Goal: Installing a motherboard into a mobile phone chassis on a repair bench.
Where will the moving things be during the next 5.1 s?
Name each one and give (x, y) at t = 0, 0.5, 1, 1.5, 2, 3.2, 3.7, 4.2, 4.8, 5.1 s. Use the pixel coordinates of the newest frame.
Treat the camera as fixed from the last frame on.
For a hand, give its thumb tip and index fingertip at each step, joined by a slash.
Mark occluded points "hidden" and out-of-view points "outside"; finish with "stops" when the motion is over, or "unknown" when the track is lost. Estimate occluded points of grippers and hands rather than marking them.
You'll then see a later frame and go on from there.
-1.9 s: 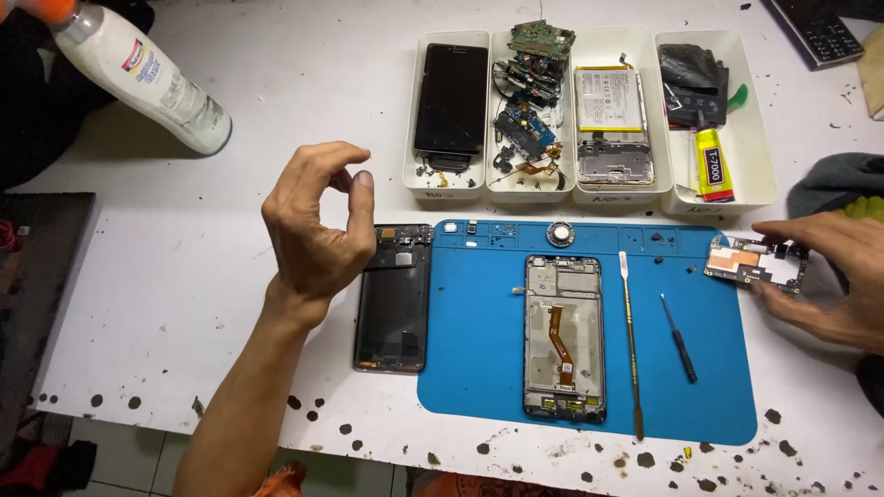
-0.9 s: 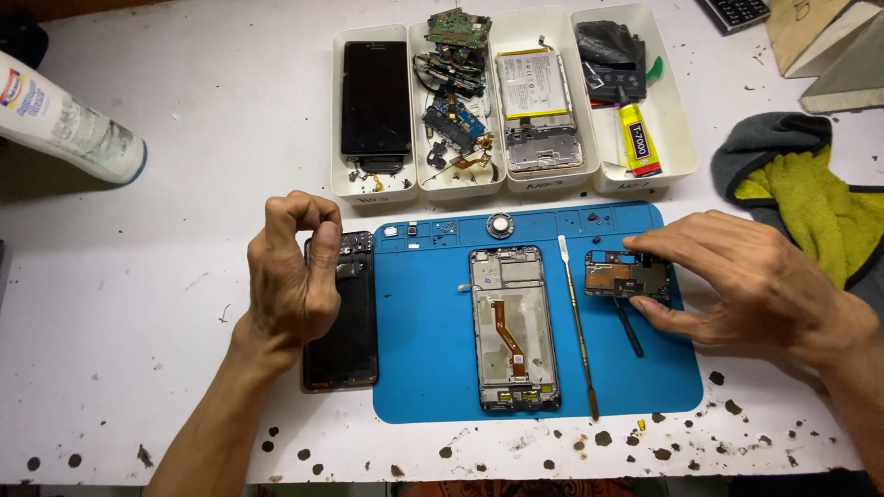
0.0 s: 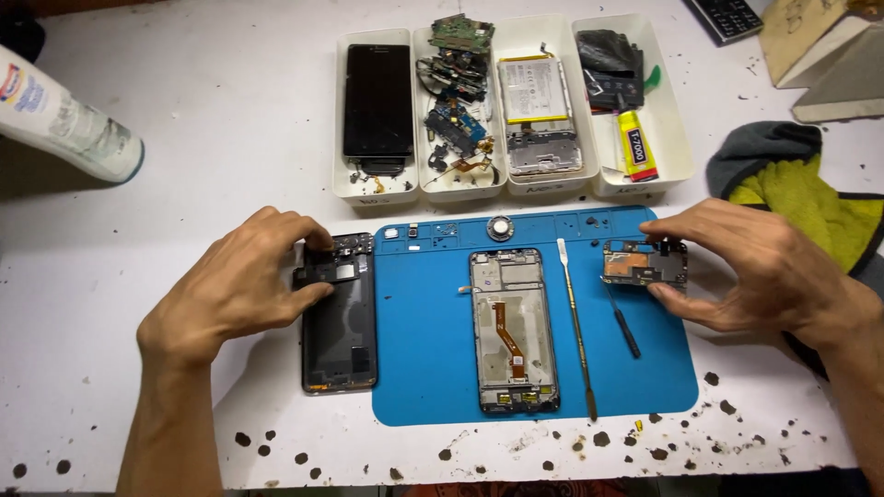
phone motherboard with copper shield: (644, 264) (639, 270) (633, 274) (634, 271) (635, 275) (635, 274) (622, 275) (606, 285) (598, 290) (594, 293)
left hand: (326, 297)/(327, 254) (326, 286)/(329, 258) (337, 288)/(334, 257) (333, 241)/(324, 235) (389, 245)/(385, 222) (408, 239)/(425, 227) (429, 261)/(444, 229) (442, 267)/(454, 248) (446, 268)/(456, 255) (444, 267)/(458, 255)
right hand: (659, 296)/(647, 226) (648, 297)/(639, 236) (642, 299)/(635, 235) (649, 303)/(633, 233) (651, 303)/(630, 238) (647, 305)/(627, 235) (635, 305)/(624, 241) (618, 314)/(609, 250) (612, 320)/(605, 259) (608, 320)/(600, 262)

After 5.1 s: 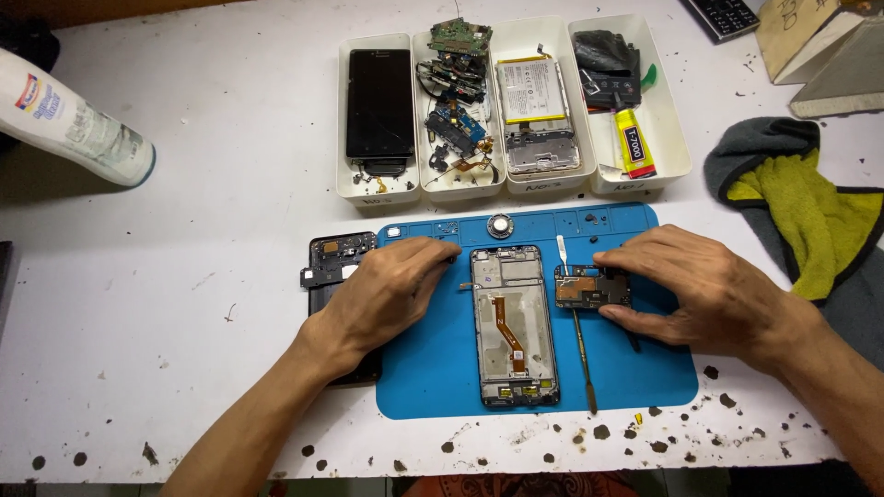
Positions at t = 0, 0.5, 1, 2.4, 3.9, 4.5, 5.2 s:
phone motherboard with copper shield: (593, 289) (588, 288) (537, 278) (547, 243) (527, 266) (512, 272) (508, 272)
orange flex ribbon cable: (507, 334) (507, 334) (507, 334) (507, 334) (520, 445) stops
left hand: (445, 265)/(459, 253) (446, 266)/(458, 252) (445, 265)/(457, 253) (437, 269)/(445, 264) (527, 423)/(535, 418) stops
right hand: (607, 316)/(598, 259) (603, 314)/(596, 259) (549, 302)/(541, 253) (560, 270)/(560, 212) (540, 288)/(537, 238) (524, 291)/(515, 246) (519, 291)/(509, 247)

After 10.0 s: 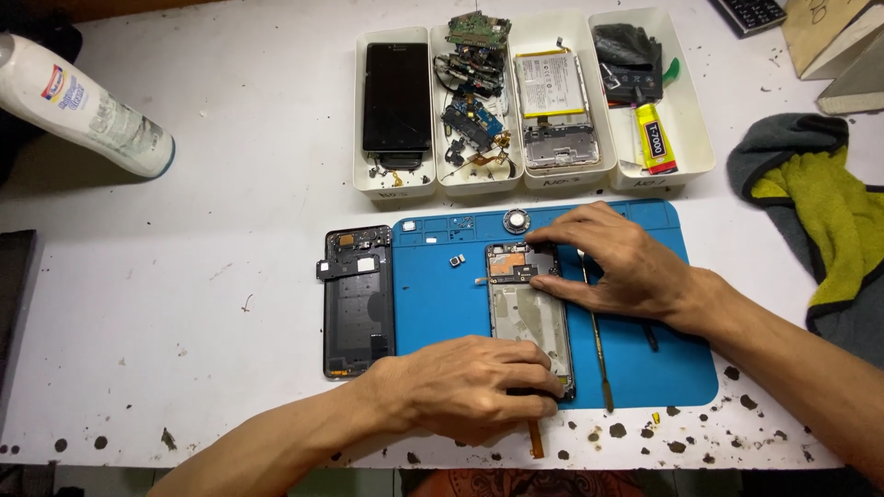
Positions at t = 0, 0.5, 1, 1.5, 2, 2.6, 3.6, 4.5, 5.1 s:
orange flex ribbon cable: (535, 438) (539, 436) (532, 436) (535, 436) (531, 437) (532, 438) (528, 335) stops
left hand: (538, 407)/(548, 404) (544, 414)/(552, 405) (539, 405)/(546, 405) (538, 404)/(548, 404) (538, 403)/(544, 406) (535, 402)/(545, 405) (504, 300)/(512, 258) (489, 282)/(504, 271) (494, 282)/(503, 235)

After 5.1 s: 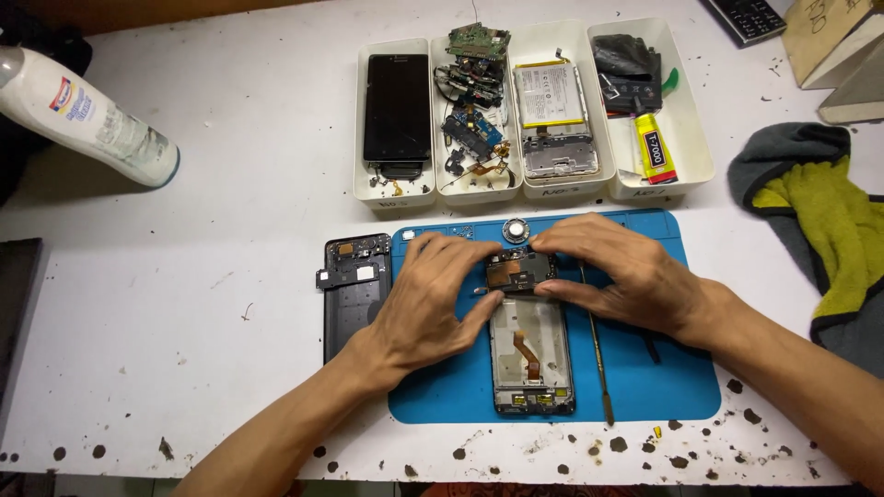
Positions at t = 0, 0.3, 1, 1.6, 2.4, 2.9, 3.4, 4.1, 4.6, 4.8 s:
left hand: (493, 293)/(502, 245) (494, 290)/(503, 250) (495, 281)/(502, 271) (478, 266)/(496, 274) (486, 269)/(504, 275) (476, 264)/(497, 272) (480, 267)/(500, 272) (488, 275)/(506, 274) stops
right hand: (542, 285)/(531, 245) (540, 285)/(531, 246) (563, 259)/(546, 246) (554, 288)/(533, 236) (552, 284)/(536, 234) (544, 281)/(532, 252) (552, 288)/(537, 222) (555, 284)/(541, 224) (553, 284)/(533, 255) (554, 286)/(535, 256)

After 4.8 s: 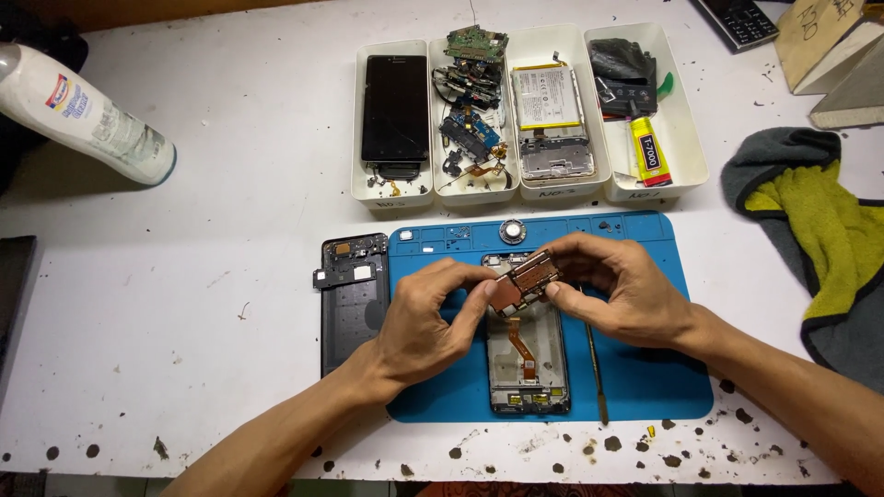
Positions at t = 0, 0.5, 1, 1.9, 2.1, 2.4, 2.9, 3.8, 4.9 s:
left hand: (488, 279)/(502, 278) (492, 281)/(505, 280) (500, 291)/(511, 287) (493, 285)/(507, 283) (495, 287)/(509, 283) (500, 291)/(512, 287) (494, 289)/(506, 290) (490, 293)/(490, 262) (491, 281)/(485, 257)
right hand: (550, 287)/(531, 258) (548, 290)/(530, 264) (554, 288)/(534, 271) (554, 293)/(532, 270) (551, 297)/(532, 274) (550, 291)/(534, 273) (550, 296)/(529, 278) (558, 298)/(528, 239) (548, 286)/(538, 223)

